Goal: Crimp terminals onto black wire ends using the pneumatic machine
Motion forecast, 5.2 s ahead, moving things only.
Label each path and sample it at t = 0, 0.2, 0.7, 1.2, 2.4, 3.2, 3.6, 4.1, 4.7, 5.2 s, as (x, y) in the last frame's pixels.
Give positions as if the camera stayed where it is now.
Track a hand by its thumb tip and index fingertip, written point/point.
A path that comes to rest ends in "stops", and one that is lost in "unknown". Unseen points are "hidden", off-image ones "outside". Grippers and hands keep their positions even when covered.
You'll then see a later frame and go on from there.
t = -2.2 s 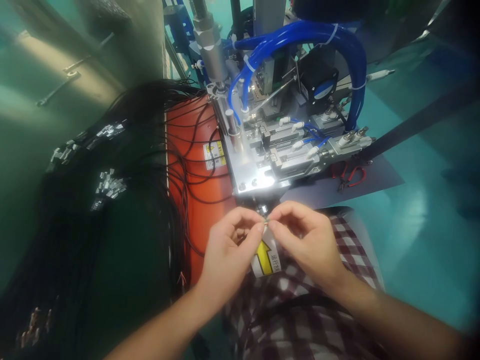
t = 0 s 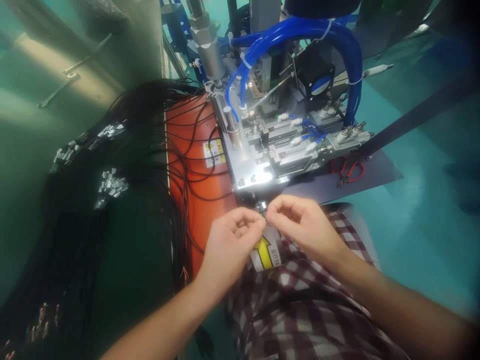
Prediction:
left hand: (267, 220)/(263, 229) (268, 219)/(264, 229) (265, 217)/(260, 228) (266, 216)/(261, 229) (275, 229)/(270, 235) (273, 222)/(266, 229) (266, 220)/(266, 226) (269, 224)/(266, 230) stops
right hand: (267, 217)/(269, 224) (268, 216)/(272, 225) (267, 220)/(270, 227) (265, 218)/(269, 225) (275, 223)/(280, 229) (272, 221)/(277, 230) (271, 221)/(279, 234) (279, 223)/(276, 221) (281, 225)/(274, 228) (272, 220)/(276, 230)

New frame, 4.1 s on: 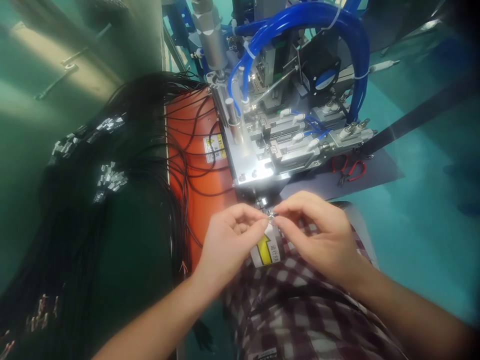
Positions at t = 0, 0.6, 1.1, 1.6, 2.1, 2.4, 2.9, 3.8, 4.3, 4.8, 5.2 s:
black cable with stripped wire ends: (270, 217) (269, 219) (268, 216) (268, 217) (267, 215) (266, 217) (268, 217) (268, 218) (265, 212) (261, 202) (261, 201)
left hand: (269, 220)/(266, 226) (271, 222)/(266, 227) (270, 220)/(267, 226) (268, 216)/(263, 226) (265, 214)/(261, 224) (266, 216)/(262, 225) (266, 216)/(262, 226) (268, 218)/(264, 227) (263, 216)/(262, 212) (249, 208)/(259, 205) (245, 209)/(259, 205)
right hand: (279, 219)/(276, 217) (282, 221)/(274, 224) (272, 216)/(276, 226) (270, 212)/(274, 222) (269, 215)/(270, 218) (270, 213)/(274, 223) (272, 216)/(275, 228) (273, 212)/(277, 226) (273, 203)/(279, 217) (268, 195)/(273, 207) (269, 195)/(273, 207)

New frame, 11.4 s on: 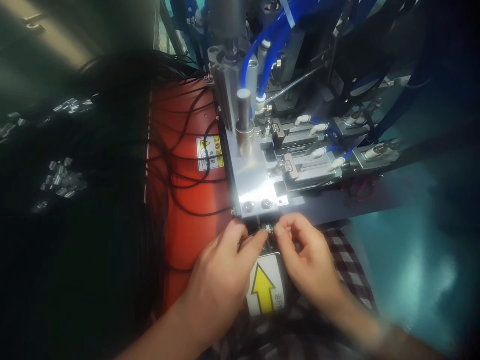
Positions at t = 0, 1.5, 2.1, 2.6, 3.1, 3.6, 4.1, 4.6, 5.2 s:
right hand: (279, 228)/(279, 236) (281, 234)/(281, 242) (281, 227)/(277, 224) (281, 226)/(279, 235) (274, 225)/(275, 232) (271, 224)/(276, 234) (278, 219)/(284, 236) (277, 223)/(279, 237) (277, 223)/(281, 238)

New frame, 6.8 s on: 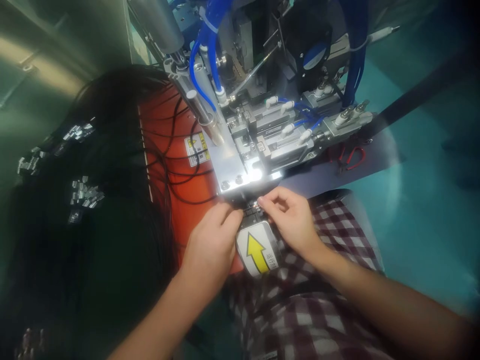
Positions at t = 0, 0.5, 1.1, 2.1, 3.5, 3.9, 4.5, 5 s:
black cable with stripped wire ends: (247, 209) (246, 209) (226, 220) (230, 217) (222, 221) stops
left hand: (232, 222)/(243, 218) (230, 227)/(243, 217) (199, 238)/(207, 233) (198, 240)/(212, 227) (196, 243)/(209, 229) (198, 241)/(205, 229) (201, 238)/(206, 228) (198, 247)/(205, 228)
right hand: (260, 200)/(264, 210) (259, 198)/(266, 209) (260, 199)/(268, 212) (264, 196)/(266, 210) (268, 213)/(261, 214) (268, 199)/(269, 212) (278, 197)/(280, 211) (306, 242)/(311, 251)

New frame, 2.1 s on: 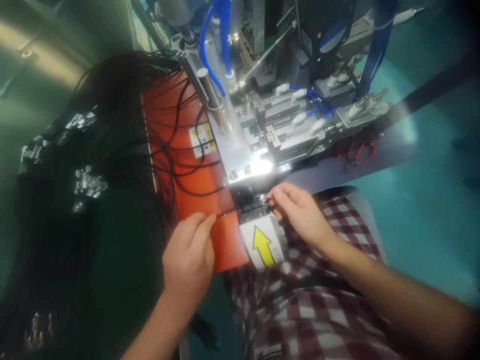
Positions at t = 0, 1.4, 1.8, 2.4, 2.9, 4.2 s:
black cable with stripped wire ends: (235, 210) (227, 213) (232, 213) (232, 213) (229, 215) (209, 198)
left hand: (204, 232)/(218, 219) (201, 235)/(214, 221) (203, 233)/(210, 221) (207, 230)/(211, 220) (203, 239)/(210, 220) (185, 225)/(190, 187)
right hand: (271, 189)/(273, 203) (275, 206)/(268, 207) (275, 192)/(276, 205) (286, 190)/(286, 205) (313, 237)/(317, 245) (297, 299)/(305, 303)

